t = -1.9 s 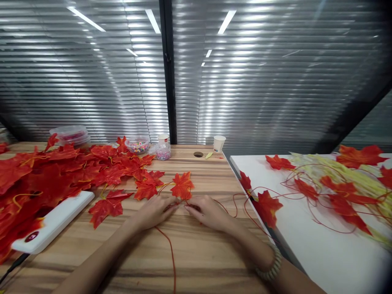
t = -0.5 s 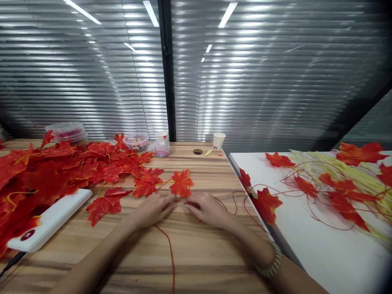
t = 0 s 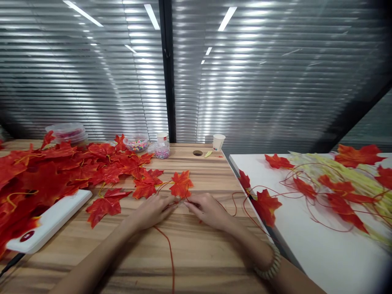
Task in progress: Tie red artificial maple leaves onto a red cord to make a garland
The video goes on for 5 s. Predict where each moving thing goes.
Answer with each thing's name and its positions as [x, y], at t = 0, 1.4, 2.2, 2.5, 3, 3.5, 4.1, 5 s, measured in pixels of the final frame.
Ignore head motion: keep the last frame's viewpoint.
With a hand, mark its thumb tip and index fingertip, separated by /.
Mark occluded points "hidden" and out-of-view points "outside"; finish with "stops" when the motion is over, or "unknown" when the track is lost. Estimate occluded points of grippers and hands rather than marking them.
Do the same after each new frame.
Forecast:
left hand: [176, 206]/[180, 204] [173, 192]/[172, 202] [175, 195]/[177, 200] [175, 195]/[175, 204] [177, 197]/[179, 200] [177, 198]/[180, 204] [177, 199]/[180, 204] [178, 206]/[183, 207]

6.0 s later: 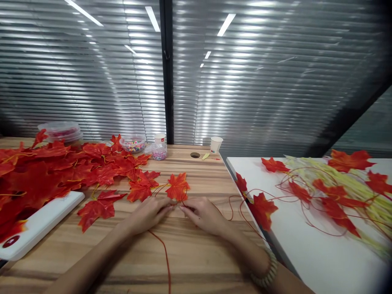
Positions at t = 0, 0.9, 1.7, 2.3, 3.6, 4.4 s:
left hand: [172, 207]/[178, 207] [169, 199]/[168, 206] [167, 196]/[169, 197] [168, 198]/[171, 200] [171, 206]/[176, 208] [172, 209]/[174, 213]

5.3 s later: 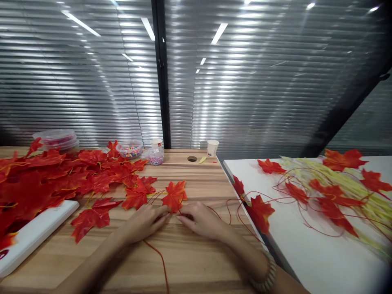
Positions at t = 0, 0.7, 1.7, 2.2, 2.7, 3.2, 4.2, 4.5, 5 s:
right hand: [180, 218]/[186, 225] [180, 215]/[185, 223] [180, 212]/[183, 220] [181, 212]/[180, 218] [180, 213]/[182, 220] [180, 215]/[185, 223] [180, 217]/[186, 224] [180, 219]/[184, 225] [180, 222]/[183, 229]

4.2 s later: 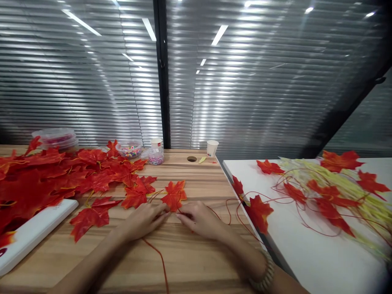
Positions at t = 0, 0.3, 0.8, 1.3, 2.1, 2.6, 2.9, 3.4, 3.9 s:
red artificial maple leaf: [175, 195] [175, 195] [175, 195] [175, 194] [173, 194] [170, 195] [166, 203] [168, 199] [171, 198]
red garland cord: [159, 252] [159, 252] [160, 252] [160, 252] [161, 248] [152, 244] [136, 241] [136, 241] [147, 255]
left hand: [168, 214]/[167, 217] [168, 214]/[167, 217] [168, 214]/[167, 218] [168, 212]/[168, 215] [159, 199]/[159, 204] [142, 185]/[145, 186] [124, 177]/[126, 182] [133, 180]/[134, 181] [158, 207]/[167, 199]
right hand: [180, 217]/[186, 223] [179, 218]/[184, 225] [179, 222]/[183, 228] [179, 218]/[185, 225] [187, 201]/[182, 207] [193, 195]/[186, 192] [185, 205]/[179, 201] [175, 216]/[171, 215] [178, 212]/[173, 216]

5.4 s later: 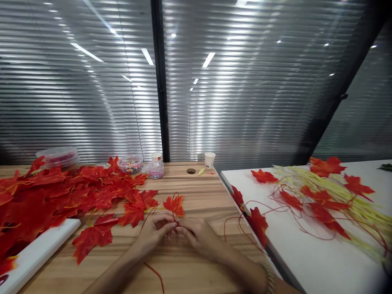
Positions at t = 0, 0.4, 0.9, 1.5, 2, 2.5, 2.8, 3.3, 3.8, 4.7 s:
red garland cord: [156, 273] [141, 258] [141, 256] [155, 263] [161, 261] [157, 245] [150, 246] [152, 251] [159, 262] [149, 257]
left hand: [176, 223]/[177, 225] [155, 200]/[153, 200] [136, 193]/[133, 194] [169, 210]/[174, 206] [171, 214]/[171, 213] [139, 194]/[135, 188] [140, 195]/[137, 187] [142, 199]/[135, 190] [174, 223]/[179, 205] [157, 205]/[163, 215]
right hand: [179, 229]/[175, 235] [182, 225]/[175, 226] [184, 226]/[179, 226] [185, 223]/[178, 227] [181, 227]/[174, 227] [185, 220]/[181, 220] [191, 209]/[190, 212] [191, 214]/[181, 204] [192, 217]/[181, 213] [193, 207]/[189, 209]

